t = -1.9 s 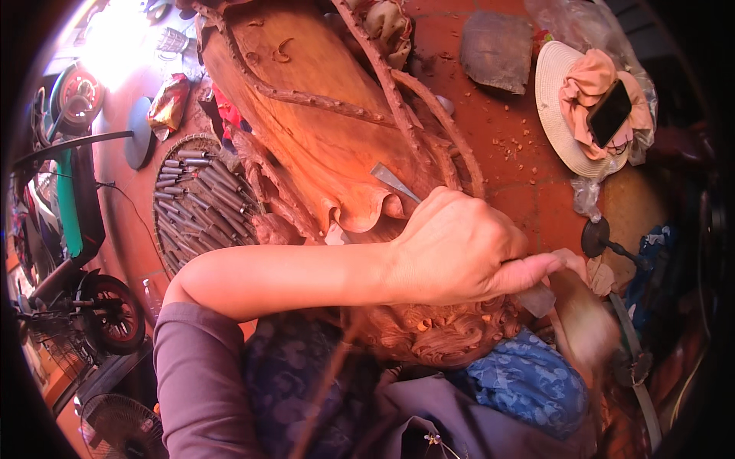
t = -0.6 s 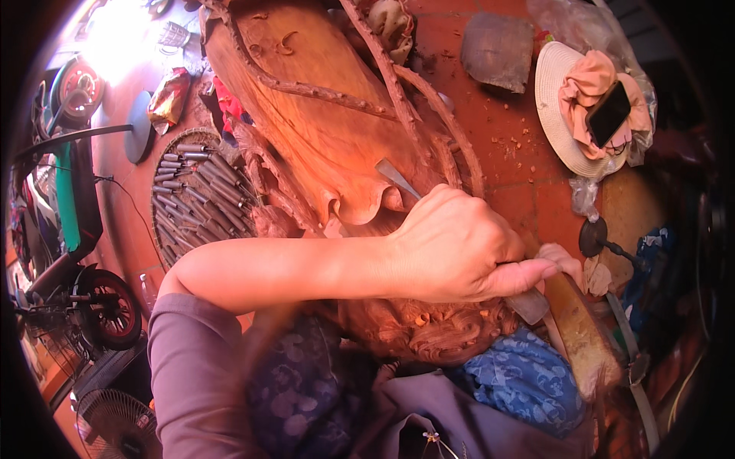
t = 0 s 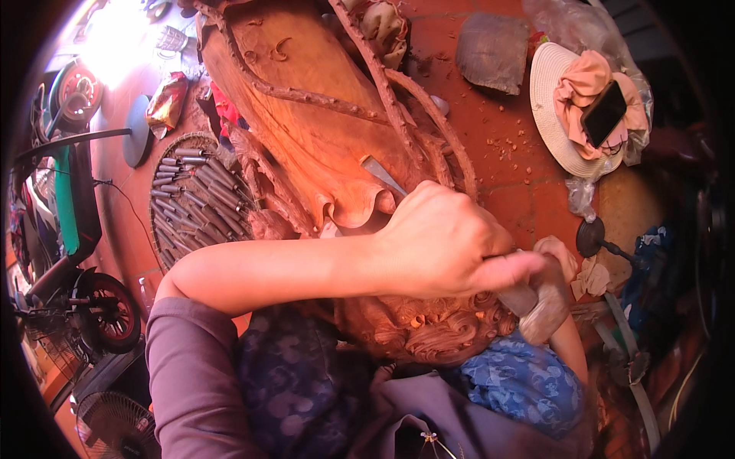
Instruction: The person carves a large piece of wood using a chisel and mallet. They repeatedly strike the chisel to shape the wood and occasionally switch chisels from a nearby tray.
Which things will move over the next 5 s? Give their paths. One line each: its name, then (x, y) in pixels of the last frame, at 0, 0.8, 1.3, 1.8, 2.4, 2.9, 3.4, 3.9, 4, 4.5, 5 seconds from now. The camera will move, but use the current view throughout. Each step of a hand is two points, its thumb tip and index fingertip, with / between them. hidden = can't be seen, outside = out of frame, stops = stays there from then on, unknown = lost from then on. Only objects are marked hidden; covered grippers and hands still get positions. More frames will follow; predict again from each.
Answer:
wooden mallet: (548, 301) (547, 290) (596, 299) (599, 328) (570, 291) (565, 290) (564, 283) (587, 326) (569, 303) (554, 295) (552, 294)
wide flat steel chisel: (395, 186) (383, 176) (423, 207) (431, 192) (421, 187) (418, 184) (413, 179) (419, 191) (408, 190) (405, 186) (399, 182)
left hand: (519, 273)/(471, 262) (512, 266)/(463, 254) (538, 335)/(501, 295) (561, 266)/(513, 264) (550, 258)/(507, 254) (551, 250)/(501, 247) (547, 257)/(495, 247) (540, 271)/(492, 264) (537, 271)/(494, 263) (534, 266)/(484, 259) (526, 266)/(471, 257)
right hand: (529, 257)/(541, 261) (524, 255)/(543, 259) (533, 266)/(557, 259) (533, 291)/(547, 264) (534, 260)/(550, 261) (534, 253)/(552, 254) (530, 257)/(549, 256) (539, 267)/(555, 265) (541, 260)/(550, 259) (527, 261)/(546, 263) (531, 265)/(554, 266)

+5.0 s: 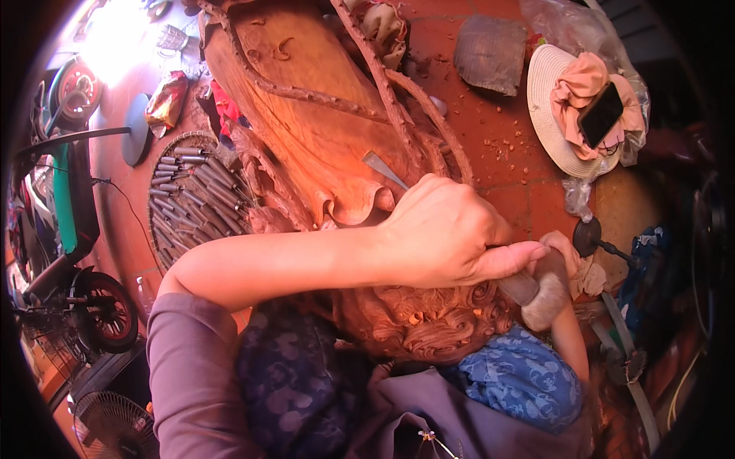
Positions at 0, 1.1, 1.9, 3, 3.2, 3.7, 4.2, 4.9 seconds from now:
wooden mallet: (548, 291) (583, 323) (562, 293) (574, 303) (561, 280) (552, 273) (548, 285) (552, 309)
wide flat steel chisel: (397, 180) (434, 199) (423, 184) (415, 179) (408, 175) (399, 169) (392, 174) (406, 184)
left hand: (522, 262)/(468, 255) (548, 295)/(500, 275) (551, 250)/(495, 248) (536, 253)/(481, 247) (530, 250)/(476, 247) (529, 247)/(471, 243) (520, 288)/(465, 264) (523, 278)/(482, 264)
right hand: (527, 263)/(550, 264) (529, 269)/(553, 265) (531, 263)/(549, 250) (525, 256)/(542, 257) (521, 253)/(539, 252) (525, 252)/(542, 255) (517, 254)/(540, 255) (526, 258)/(548, 258)

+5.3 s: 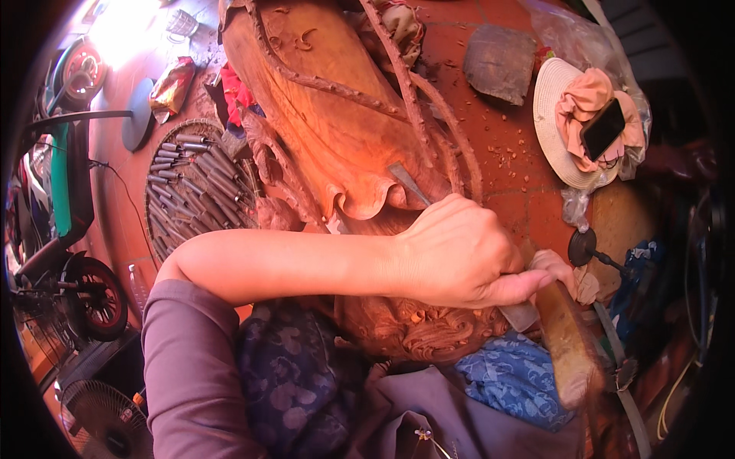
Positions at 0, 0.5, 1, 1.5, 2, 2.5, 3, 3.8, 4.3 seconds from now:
wooden mallet: (563, 333) (564, 328) (557, 317) (579, 281) (580, 248) (586, 252) (552, 262) (553, 265) (566, 311)
wide flat steel chisel: (419, 194) (415, 182) (412, 175) (234, 177) hidden hidden hidden hidden hidden
bluish steel gouge chisel: hidden hidden hidden hidden hidden hidden (160, 156) (423, 207) (420, 196)
left hand: (528, 288)/(485, 277) (526, 269)/(479, 262) (519, 270)/(472, 260) (411, 242)/(349, 214) (188, 237)/(192, 250) (217, 197)/(209, 203) (175, 155)/(166, 150) (496, 326)/(466, 292) (501, 287)/(475, 277)
right hand: (519, 281)/(538, 284) (524, 268)/(545, 272) (520, 258)/(539, 264) (533, 253)/(552, 245) (539, 231)/(546, 220) (544, 232)/(552, 221) (519, 254)/(540, 224) (512, 262)/(526, 229) (519, 274)/(547, 256)

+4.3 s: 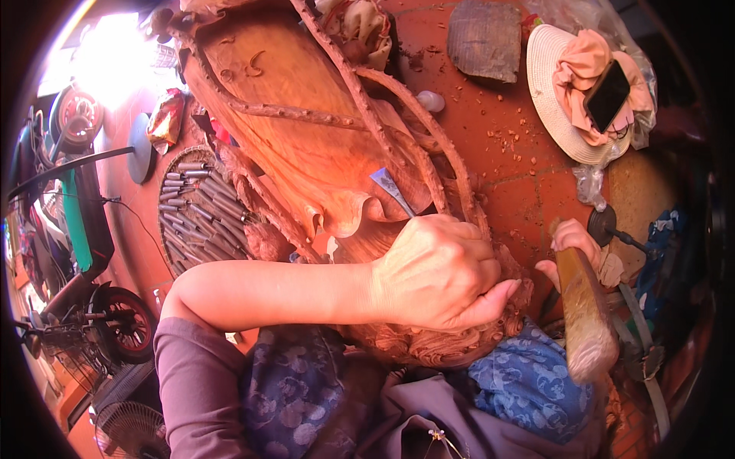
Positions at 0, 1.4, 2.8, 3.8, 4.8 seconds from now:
wooden mallet: (582, 304) (529, 316) (508, 289) (509, 273) (528, 320)
bluish steel gouge chisel: (403, 203) (395, 203) (380, 192) (376, 170) (403, 202)
left hand: (500, 292)/(471, 283) (487, 297)/(456, 286) (478, 282)/(437, 272) (476, 262)/(431, 256) (495, 294)/(466, 282)
right hand: (529, 268)/(558, 245) (523, 250)/(545, 255) (525, 231)/(543, 238) (529, 223)/(547, 230) (518, 252)/(546, 254)

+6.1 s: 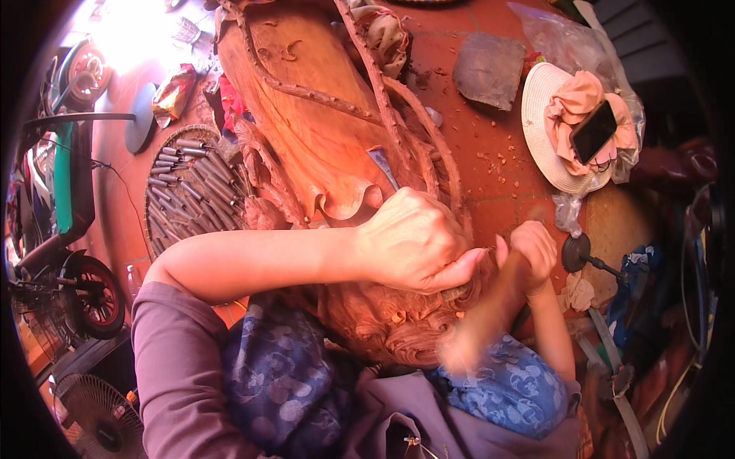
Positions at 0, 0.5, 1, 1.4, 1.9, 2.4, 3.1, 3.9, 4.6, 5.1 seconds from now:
wooden mallet: (494, 308) (502, 303) (505, 316) (495, 323) (502, 315) (491, 305) (480, 264) (504, 328) (498, 315) (495, 309)
bluish steel gouge chisel: (392, 179) (386, 173) (388, 191) (384, 177) (384, 172) (383, 163) (370, 140) (390, 183) (386, 169) (386, 162)
left hand: (467, 258)/(433, 253) (461, 258)/(423, 252) (467, 289)/(430, 272) (466, 267)/(432, 256) (458, 259)/(423, 251) (457, 252)/(416, 243) (447, 227)/(406, 224) (467, 273)/(440, 261) (468, 257)/(424, 249) (466, 247)/(420, 242)
right hand: (496, 237)/(516, 244) (498, 236)/(518, 243) (495, 252)/(519, 257) (487, 259)/(515, 260) (497, 239)/(520, 246) (501, 235)/(521, 242) (500, 227)/(521, 234) (487, 262)/(517, 262) (492, 241)/(515, 248) (495, 238)/(517, 245)

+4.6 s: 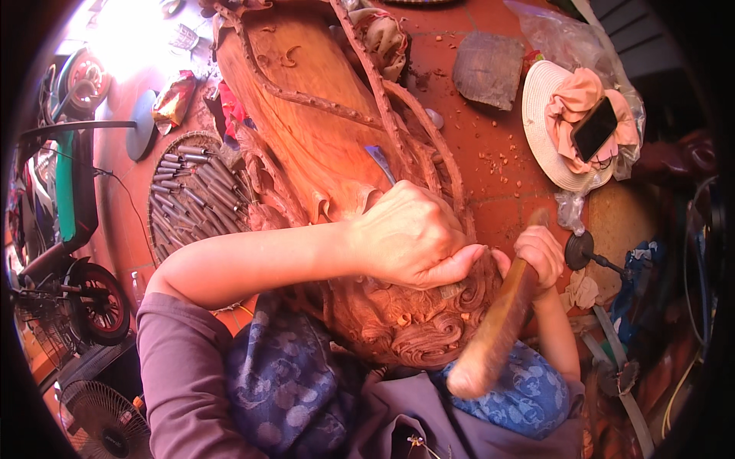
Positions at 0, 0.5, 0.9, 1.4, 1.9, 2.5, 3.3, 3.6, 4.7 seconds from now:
wooden mallet: (502, 316) (500, 309) (478, 276) (478, 267) (502, 324) (502, 307) (531, 306) (525, 300) (506, 307)
bluish steel gouge chisel: (388, 173) (388, 166) (383, 161) (377, 149) (388, 171) (388, 162) (413, 215) (395, 199) (389, 189)
left hand: (471, 259)/(428, 252) (469, 250)/(424, 245) (456, 240)/(416, 236) (451, 225)/(407, 225) (465, 256)/(421, 249) (460, 237)/(413, 237) (480, 318)/(450, 294) (482, 288)/(449, 274) (473, 265)/(438, 262)
right hand: (495, 242)/(518, 249) (498, 239)/(520, 245) (496, 230)/(517, 237) (496, 230)/(520, 236) (490, 252)/(519, 255) (491, 235)/(514, 240) (491, 251)/(521, 253) (487, 257)/(517, 255) (500, 240)/(523, 244)

